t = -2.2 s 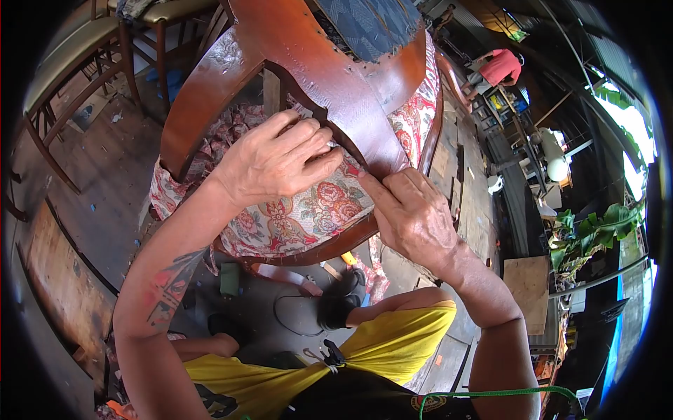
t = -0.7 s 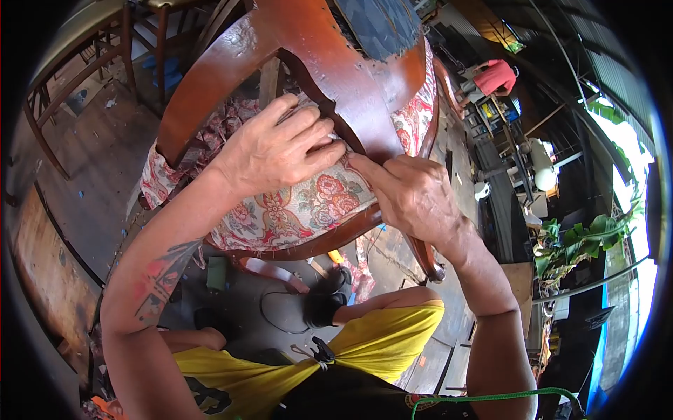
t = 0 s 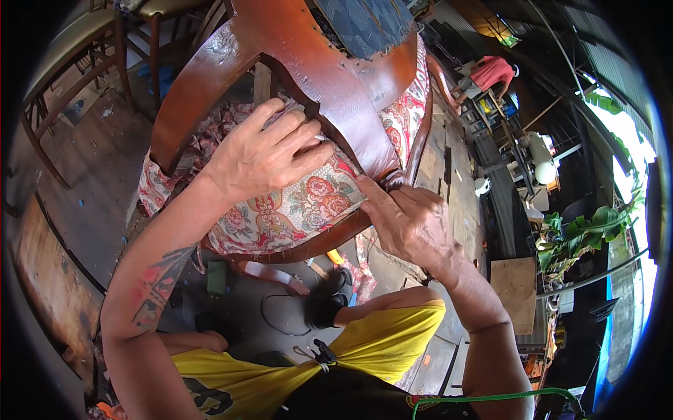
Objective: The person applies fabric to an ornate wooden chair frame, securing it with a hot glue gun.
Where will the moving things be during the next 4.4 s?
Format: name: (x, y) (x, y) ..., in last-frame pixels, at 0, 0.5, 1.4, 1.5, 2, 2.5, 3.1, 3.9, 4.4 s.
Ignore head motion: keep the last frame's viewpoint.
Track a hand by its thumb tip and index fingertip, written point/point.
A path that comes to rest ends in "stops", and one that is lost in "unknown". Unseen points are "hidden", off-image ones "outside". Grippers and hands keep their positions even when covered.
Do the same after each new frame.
left hand: (306, 145)/(326, 142) (305, 146)/(324, 143) (289, 141)/(318, 139) (284, 141)/(314, 141) (260, 129)/(301, 127) (266, 129)/(306, 128) (289, 146)/(315, 143) (306, 144)/(327, 143) (306, 151)/(321, 144)
right hand: (369, 207)/(361, 174) (343, 196)/(346, 158) (482, 273)/(486, 264) (434, 270)/(432, 265) (374, 313)/(365, 310) (367, 373)/(359, 367) (367, 365)/(358, 357) (426, 297)/(424, 299) (350, 218)/(350, 174)

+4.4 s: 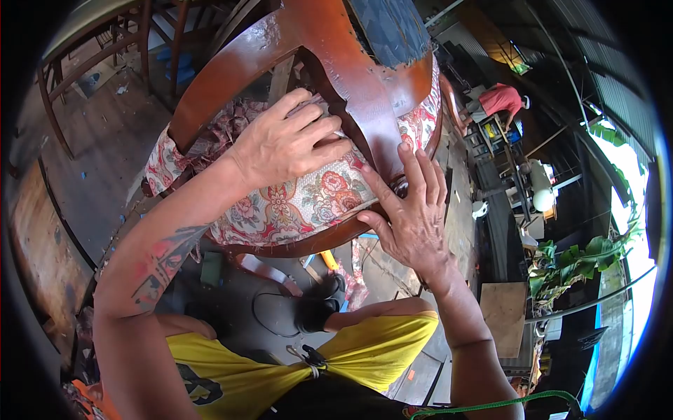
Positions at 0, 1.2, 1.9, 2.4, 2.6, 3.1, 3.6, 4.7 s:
floral fabric trim strip: (341, 134) (341, 135) (341, 134) (342, 136) (342, 135) (342, 137) (333, 142) (347, 156)
left hand: (325, 146)/(340, 141) (325, 147)/(342, 141) (325, 148)/(340, 141) (327, 146)/(341, 141) (325, 145)/(343, 142) (325, 149)/(340, 141) (311, 150)/(318, 134) (339, 172)/(334, 164)
right hand: (359, 215)/(364, 172) (354, 217)/(367, 177) (354, 212)/(365, 169) (376, 238)/(387, 201) (383, 231)/(399, 192) (348, 196)/(358, 153) unknown

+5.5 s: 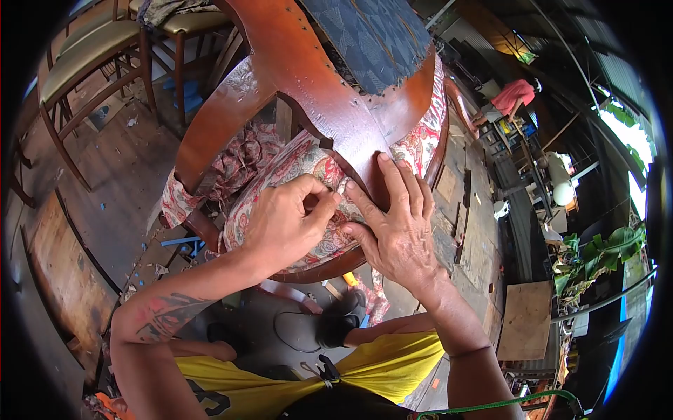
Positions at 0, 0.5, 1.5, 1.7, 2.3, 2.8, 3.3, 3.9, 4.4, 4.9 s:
yellow hot glue gun: (349, 278) (349, 278) (349, 278) (349, 278) (349, 278) (349, 278) (350, 277) (351, 275) (394, 316) (464, 394)
floral fabric trim strip: (341, 189) (339, 189) (337, 194) (334, 193) (342, 193) (315, 191) (312, 199) (307, 210) (307, 210) (293, 225)
left hand: (335, 196)/(325, 199) (336, 204)/(329, 183) (336, 202)/(342, 183) (333, 202)/(338, 183) (330, 202)/(343, 186) (318, 180)/(321, 168) (272, 183)/(273, 166) (269, 174)/(270, 157) (272, 208)/(276, 211) (328, 398)/(333, 361)
right hand: (345, 228)/(354, 189) (348, 233)/(354, 190) (358, 235)/(363, 199) (357, 235)/(364, 201) (371, 248)/(381, 219) (346, 326)/(345, 317) (348, 279)/(350, 267) (344, 279)/(348, 283) (403, 331)/(405, 337) (432, 405)/(440, 368)

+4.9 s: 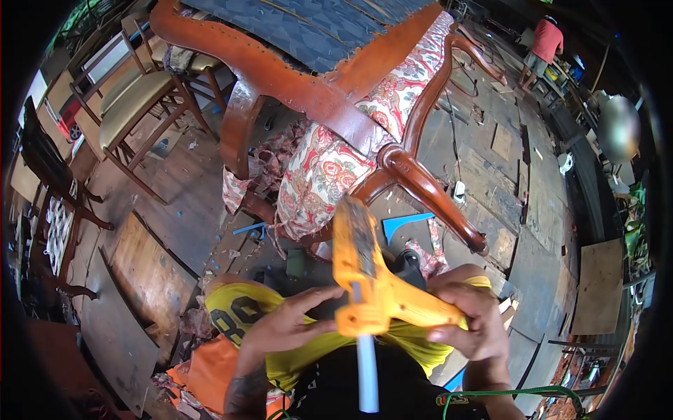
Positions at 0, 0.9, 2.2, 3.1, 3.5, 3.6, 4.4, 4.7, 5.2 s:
yellow hot glue gun: (370, 281) (251, 191) (276, 158) (279, 156) stops
floral fabric trim strip: (306, 182) (287, 205) (290, 187) (292, 197) stops
left hand: (335, 327)/(341, 291) (267, 237)/(261, 202) (281, 185)/(280, 178) (285, 182)/(283, 175) stops
right hand: (418, 340)/(431, 299) (286, 211)/(284, 202) (287, 172)/(274, 180) (289, 171)/(277, 180) (289, 170)/(277, 181) (288, 170)/(277, 181) (290, 172)/(278, 182) (290, 172)/(279, 184) (291, 172)/(278, 179)

